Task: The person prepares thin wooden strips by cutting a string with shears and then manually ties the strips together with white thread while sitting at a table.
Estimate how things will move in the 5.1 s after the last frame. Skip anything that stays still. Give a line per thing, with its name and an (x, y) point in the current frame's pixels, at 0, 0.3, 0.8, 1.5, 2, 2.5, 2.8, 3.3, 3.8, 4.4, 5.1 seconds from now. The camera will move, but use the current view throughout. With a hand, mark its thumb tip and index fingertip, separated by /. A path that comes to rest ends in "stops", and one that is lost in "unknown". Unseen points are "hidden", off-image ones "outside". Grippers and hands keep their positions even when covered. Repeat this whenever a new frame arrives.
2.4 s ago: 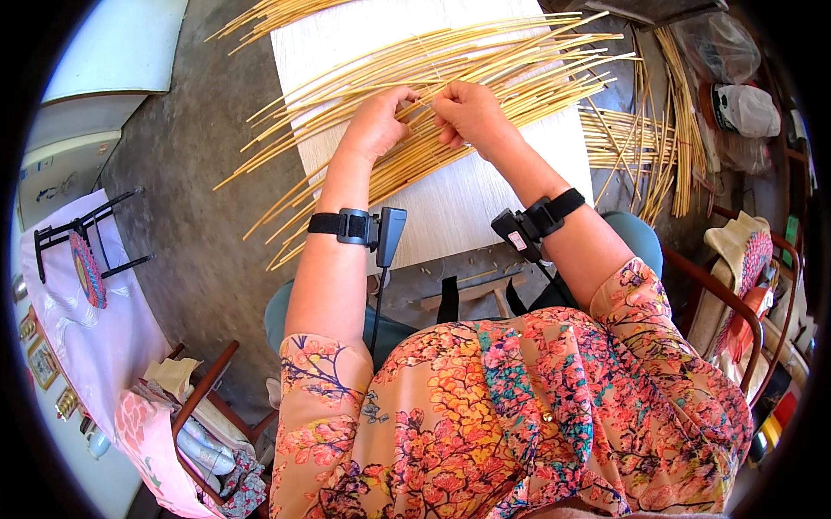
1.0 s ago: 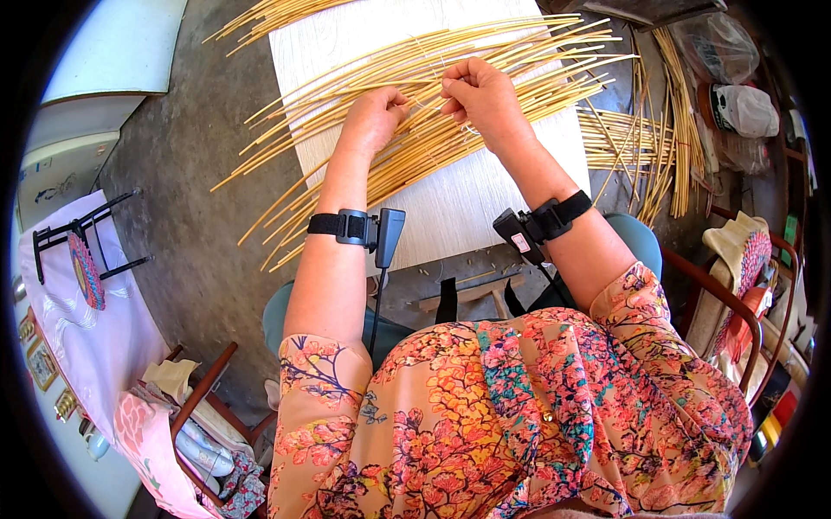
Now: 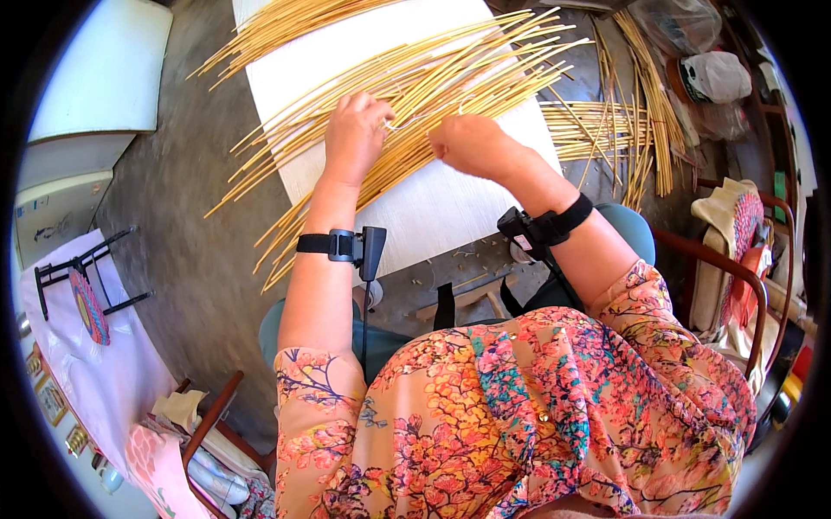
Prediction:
red-handled shears: hidden hidden hidden hidden hidden (729, 269) (586, 251) (472, 189) (408, 110) (411, 84) (429, 85)
bundle of thin wooden strips: (405, 114) (430, 88) (422, 86) (392, 72) (447, 94) (392, 119) (392, 119) (392, 119) (392, 119) (392, 119) (401, 117)
white string: (413, 125) (415, 128) (417, 134) (377, 107) (386, 115) (395, 124) (401, 129) stops
left hand: (385, 126)/(390, 118) (393, 131)/(392, 126) (370, 125)/(368, 121) (341, 148)/(338, 138) (394, 177)/(390, 166) (539, 261)/(540, 219) (604, 298)/(581, 217) (472, 175)/(479, 155) (302, 112)/(302, 98) (366, 116)/(369, 109) (386, 125)/(385, 114)
right hand: (449, 147)/(447, 151) (455, 170)/(454, 169) (715, 237)/(712, 235) (734, 308)/(740, 304) (738, 341)/(742, 340) (729, 294)/(729, 286) (609, 275)/(599, 262) (467, 236)/(445, 206) (421, 113)/(419, 98) (409, 96)/(419, 78) (431, 102)/(436, 83)

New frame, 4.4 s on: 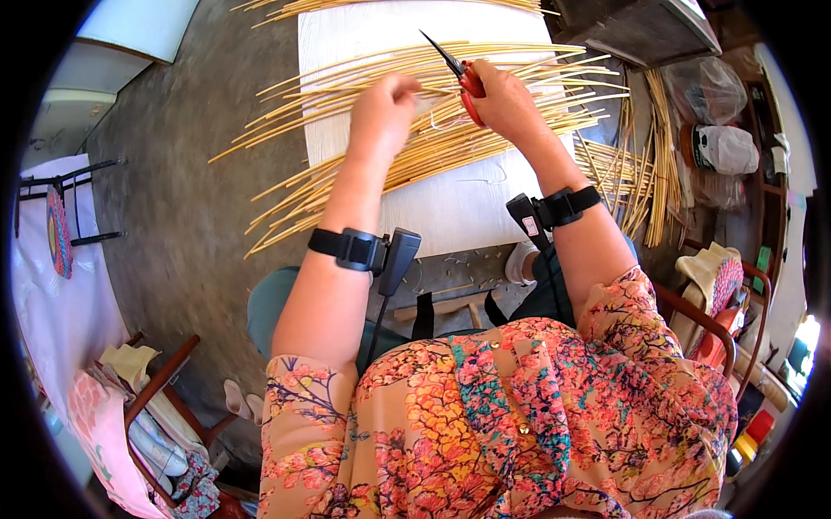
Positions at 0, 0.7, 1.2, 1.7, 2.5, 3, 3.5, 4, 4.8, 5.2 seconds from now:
red-handled shears: (464, 80) (492, 86) (448, 119) (485, 76) (462, 109) (466, 100) (473, 87) (489, 131) (479, 126) (475, 129)
bundle of thin wooden strips: (426, 114) (438, 111) (440, 103) (436, 111) (434, 115) (435, 114) (440, 104) (448, 102) stops
white string: (436, 125) (437, 123) (427, 108) (446, 97) (438, 109) (441, 111) (454, 109) (445, 103) stops
left hand: (413, 97)/(417, 92) (424, 113)/(425, 103) (432, 112)/(430, 97) (427, 119)/(429, 102) (432, 119)/(427, 104) (436, 119)/(435, 104) (444, 117)/(442, 113) (441, 101)/(444, 103) (444, 104)/(446, 103) (437, 103)/(439, 106)
right hand: (459, 91)/(473, 77) (484, 103)/(491, 87) (453, 122)/(460, 108) (470, 92)/(484, 83) (454, 123)/(466, 105) (455, 115)/(468, 104) (459, 102)/(476, 94) (465, 149)/(498, 143) (459, 143)/(492, 136) (453, 143)/(487, 143)

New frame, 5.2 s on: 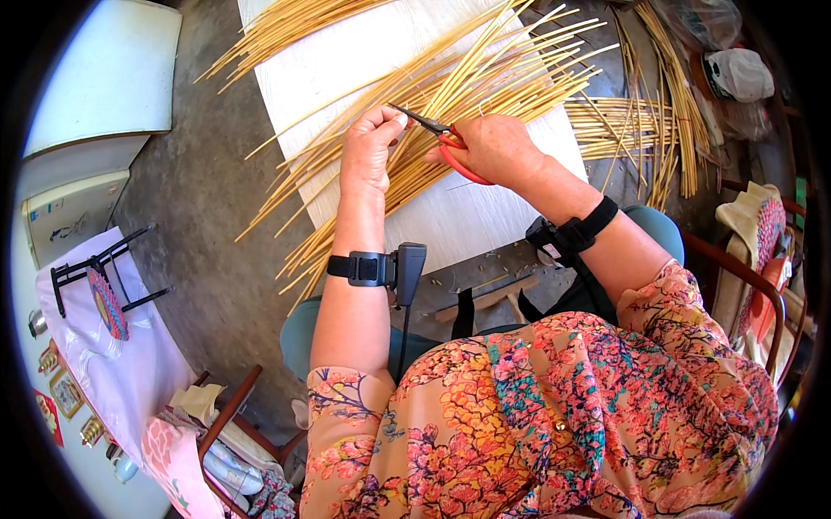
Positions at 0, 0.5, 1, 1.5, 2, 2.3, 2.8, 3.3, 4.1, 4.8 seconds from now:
red-handled shears: (447, 135) (446, 131) (444, 131) (449, 116) (486, 208) stops
white string: (406, 121) (406, 112) (410, 114) (421, 120) (431, 123) (429, 120) (421, 115) (417, 119) (430, 68) (453, 136)
left hand: (403, 118)/(406, 120) (406, 118)/(411, 116) (409, 116)/(416, 115) (408, 114)/(413, 118) (413, 137)/(398, 125) (403, 134)/(392, 123) (410, 133)/(398, 106) (404, 130)/(398, 113) (398, 127)/(394, 120) (459, 135)/(465, 125)
right hand: (429, 156)/(471, 142) (428, 157)/(471, 132) (426, 155)/(467, 134) (427, 126)/(467, 130) (502, 209)/(495, 188) (478, 167)/(480, 156) (430, 115)/(443, 110) (429, 108)/(432, 109) (451, 57)/(443, 73) (465, 131)/(466, 133)

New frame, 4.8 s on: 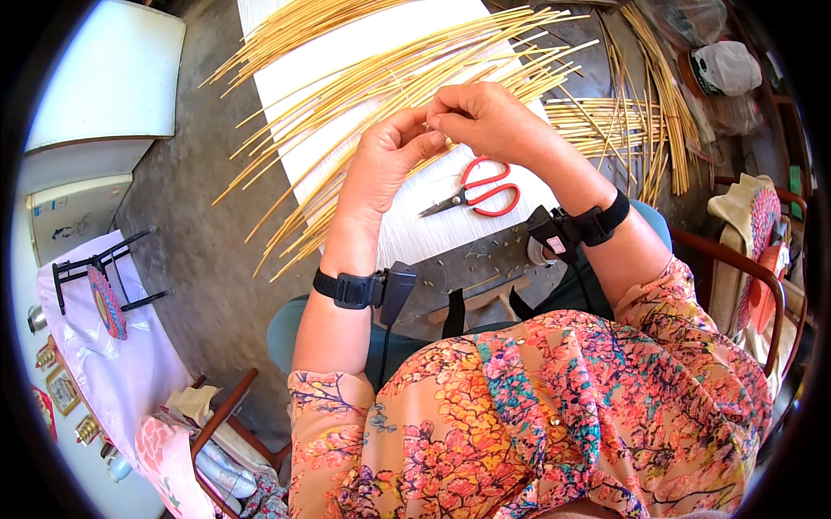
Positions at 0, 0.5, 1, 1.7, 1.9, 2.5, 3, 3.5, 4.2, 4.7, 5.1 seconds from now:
white string: (428, 126) (406, 117) (408, 117) (423, 135) (428, 137) (434, 127) (433, 152) (432, 167) (432, 167) (431, 160) (439, 155)
left hand: (433, 124)/(440, 116) (360, 107)/(377, 116) (394, 120)/(398, 98) (411, 134)/(409, 91) (420, 137)/(419, 97) (437, 139)/(435, 130) (428, 150)/(429, 152) (426, 164)/(424, 165) (426, 169)/(425, 170) (417, 168)/(418, 169) (424, 169)/(427, 166)
right hand: (439, 121)/(441, 123) (440, 118)/(446, 122) (431, 138)/(417, 123) (428, 125)/(432, 141) (432, 126)/(436, 148) (442, 117)/(441, 127) (438, 161)/(448, 170) (439, 179)/(455, 174) (438, 168)/(453, 158) (450, 147)/(453, 142) (457, 138)/(456, 133)

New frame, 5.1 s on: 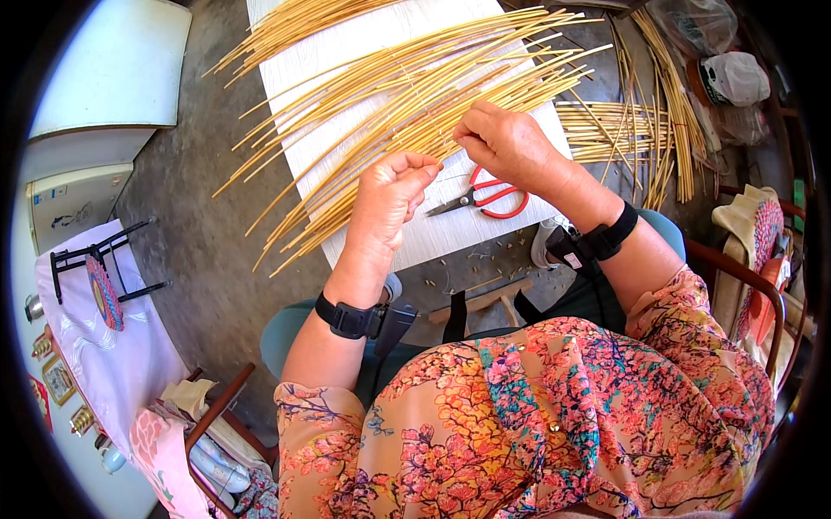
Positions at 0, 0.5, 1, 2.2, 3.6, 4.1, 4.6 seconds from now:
white string: (449, 154) (455, 178) (428, 129) (440, 154) (453, 135) (439, 137) (444, 135)
left hand: (433, 168)/(436, 165) (441, 179)/(443, 174) (414, 148)/(418, 143) (419, 149)/(423, 147) (434, 141)/(434, 148) (421, 139)/(428, 138) (422, 138)/(425, 134)
right hand: (468, 138)/(468, 132) (489, 111)/(489, 106) (598, 401)/(539, 386) (459, 140)/(471, 158) (454, 163)/(454, 171) (589, 335)/(567, 333) (464, 149)/(458, 132)

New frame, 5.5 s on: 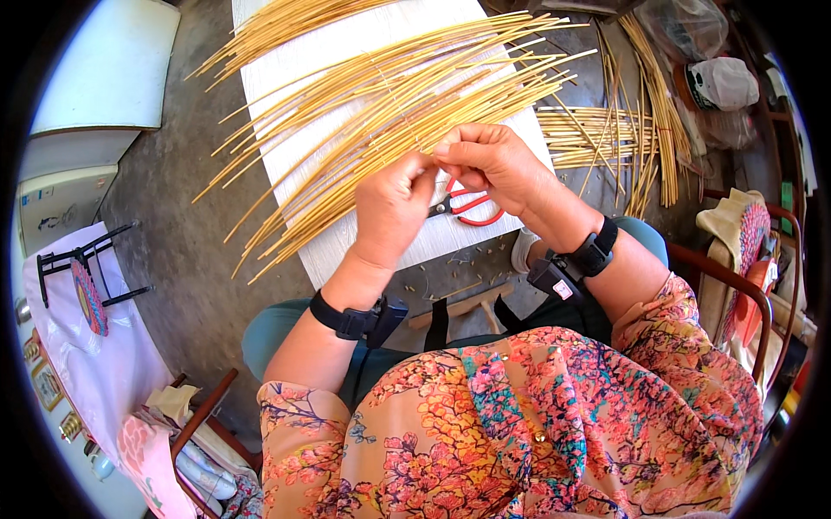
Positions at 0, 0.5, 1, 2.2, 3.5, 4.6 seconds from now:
white string: (431, 154) (416, 167) (415, 163) (421, 166) (396, 142) (380, 164)
left hand: (434, 168)/(432, 167) (403, 157)/(404, 164) (403, 157)/(405, 163) (410, 162)/(412, 168) (372, 148)/(381, 150) (317, 127)/(329, 127)
right hand: (441, 149)/(442, 160) (431, 178)/(429, 186) (427, 171)/(433, 170) (434, 155)/(445, 148) (446, 133)/(446, 128) (436, 183)/(436, 179)

